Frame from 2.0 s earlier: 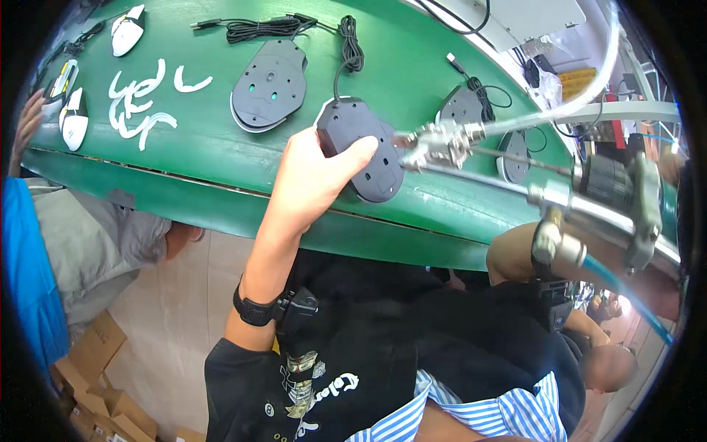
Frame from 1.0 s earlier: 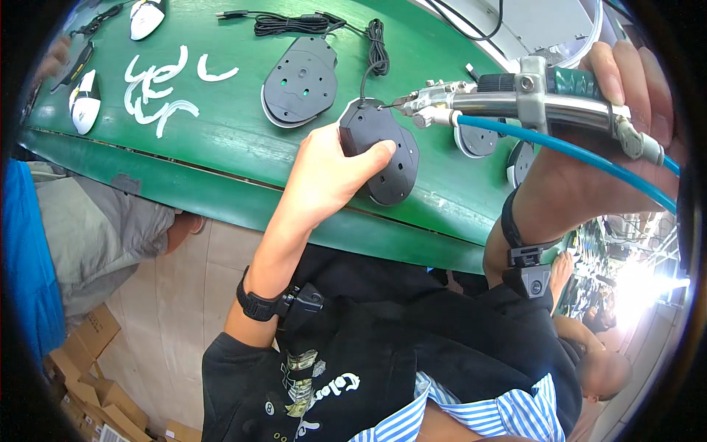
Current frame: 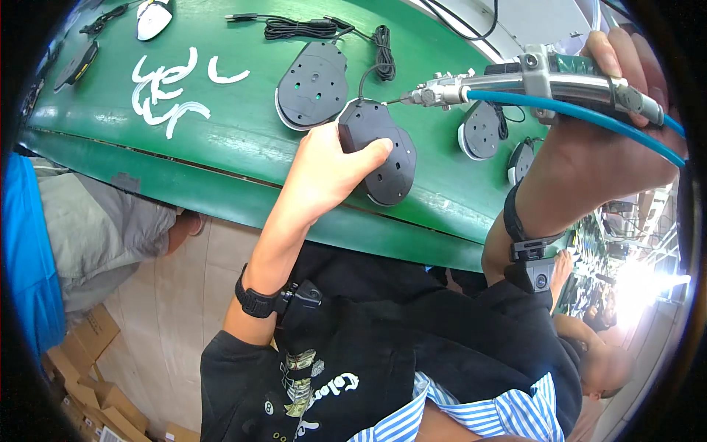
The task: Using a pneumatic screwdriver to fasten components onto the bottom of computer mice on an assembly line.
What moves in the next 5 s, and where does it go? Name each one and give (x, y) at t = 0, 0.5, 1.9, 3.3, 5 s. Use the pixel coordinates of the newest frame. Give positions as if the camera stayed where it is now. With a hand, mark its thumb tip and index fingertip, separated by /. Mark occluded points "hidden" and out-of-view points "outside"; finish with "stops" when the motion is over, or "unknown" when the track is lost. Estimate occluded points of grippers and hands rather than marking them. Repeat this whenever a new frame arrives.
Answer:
green pneumatic screwdriver: (541, 80) (522, 77) (575, 86) (634, 185) (545, 14)
black and white wired mouse: (378, 150) (372, 149) (365, 153) (427, 159) (427, 159)
black and white wired mouse: (312, 85) (312, 85) (312, 85) hidden (323, 107)
left hand: (390, 146)/(379, 136) (380, 143)/(375, 140) (372, 149)/(369, 140) (380, 56)/(328, 36) (327, 77)/(318, 87)

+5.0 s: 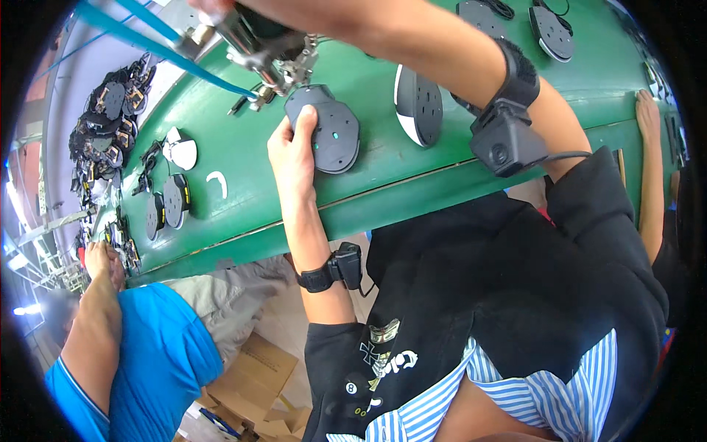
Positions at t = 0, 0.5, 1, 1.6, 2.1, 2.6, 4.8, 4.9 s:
green pneumatic screwdriver: (263, 31) (209, 72) (213, 81) (201, 150) (218, 143) hidden hidden (228, 199)
black and white wired mouse: (327, 129) (324, 142) (328, 141) (327, 137) (327, 143) (340, 158) (280, 169) (287, 166)
left hand: (311, 108)/(317, 113) (306, 119)/(315, 114) (313, 118)/(322, 113) (269, 133)/(284, 105) (273, 129)/(293, 103) (283, 126)/(302, 105) (240, 149)/(257, 125) (246, 146)/(255, 127)

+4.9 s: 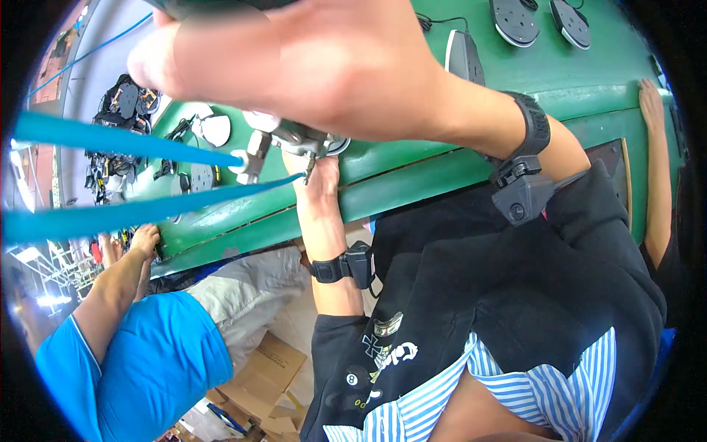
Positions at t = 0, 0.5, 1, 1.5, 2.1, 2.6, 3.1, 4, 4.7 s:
green pneumatic screwdriver: (276, 130) outside hidden hidden (220, 26) (212, 73) (135, 69) (163, 169) (55, 83)
black and white wired mouse: (337, 145) (353, 75) (346, 71) stops
black and white wired mouse: (212, 128) (212, 128) (227, 124) (244, 101) (323, 151) (315, 156) (325, 163) (319, 179) (336, 189)
left hand: (282, 129)/(293, 109) (338, 61)/(334, 70) (244, 111)/(212, 113) (258, 119)/(228, 109) (309, 158)/(316, 132) (305, 156)/(320, 135) (308, 157)/(327, 134) (307, 164)/(329, 142) (289, 170)/(301, 143)

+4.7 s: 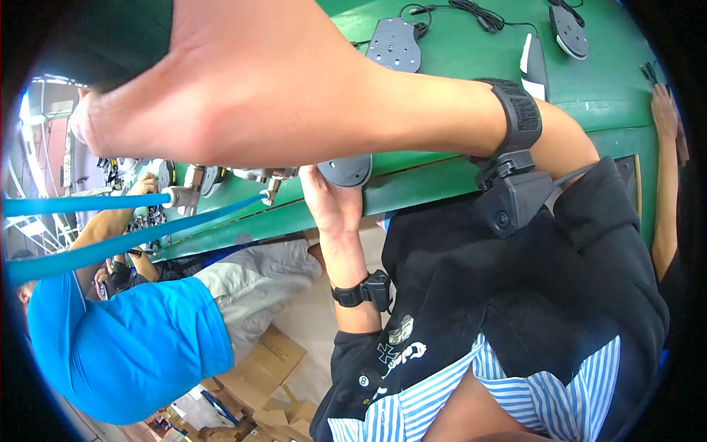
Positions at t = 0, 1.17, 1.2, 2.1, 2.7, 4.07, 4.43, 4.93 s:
green pneumatic screwdriver: (116, 44) (239, 32) (242, 29) (233, 67) outside hidden hidden hidden
black and white wired mouse: (346, 167) (329, 120) (328, 121) (333, 135) hidden (337, 52) stops
left hand: (304, 155)/(316, 131) (296, 128)/(317, 103) (294, 129)/(316, 104) (295, 140)/(312, 115) (289, 145)/(304, 113) unknown
right hand: (129, 102)/(161, 84) (143, 30)/(158, 15) (152, 25)/(165, 13) (154, 19)/(174, 5) (123, 63)/(142, 44) unknown

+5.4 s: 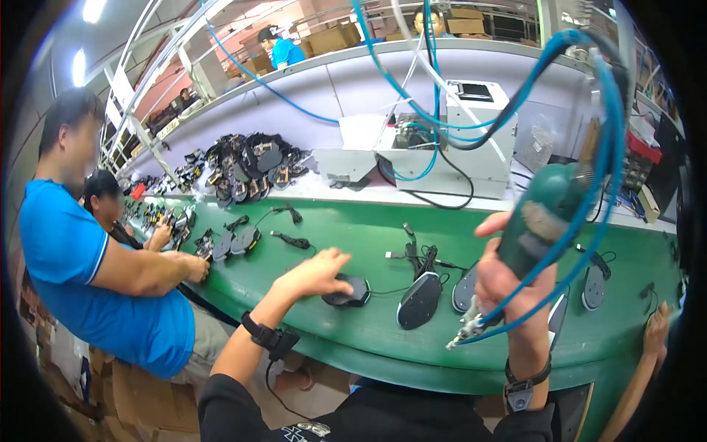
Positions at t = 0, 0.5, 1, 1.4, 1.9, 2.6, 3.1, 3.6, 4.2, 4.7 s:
green pneumatic screwdriver: (536, 227) (494, 211) (420, 244) (408, 292) (399, 285) (366, 273) (371, 267) (348, 280) (365, 354) (359, 356)
black and white wired mouse: (347, 291) (367, 317) (390, 323) (394, 326) (390, 327) (382, 327) (385, 326) (379, 328) (376, 329) (372, 331)
left hand: (349, 288)/(349, 253) (370, 303)/(376, 301) (385, 314)/(395, 304) (384, 315)/(398, 311) (381, 316)/(393, 312) (374, 314)/(390, 311) (365, 313)/(392, 306) (362, 315)/(385, 304) (361, 314)/(385, 306) (358, 315)/(384, 310)
right hand: (479, 270)/(483, 227) (432, 249)/(440, 222) (432, 204)/(433, 170) (424, 279)/(398, 239) (407, 266)/(388, 232) (354, 243)/(365, 236) (346, 202)/(365, 237) (338, 231)/(332, 231) (346, 365)/(325, 329) (333, 375)/(329, 349)

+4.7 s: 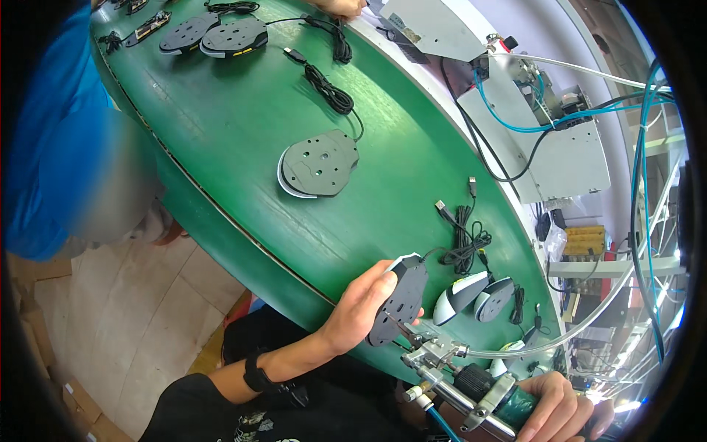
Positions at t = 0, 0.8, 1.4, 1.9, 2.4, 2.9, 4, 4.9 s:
green pneumatic screwdriver: (508, 403) (528, 416) (515, 398) (515, 391) (504, 393) (536, 396) (529, 420) (495, 405)

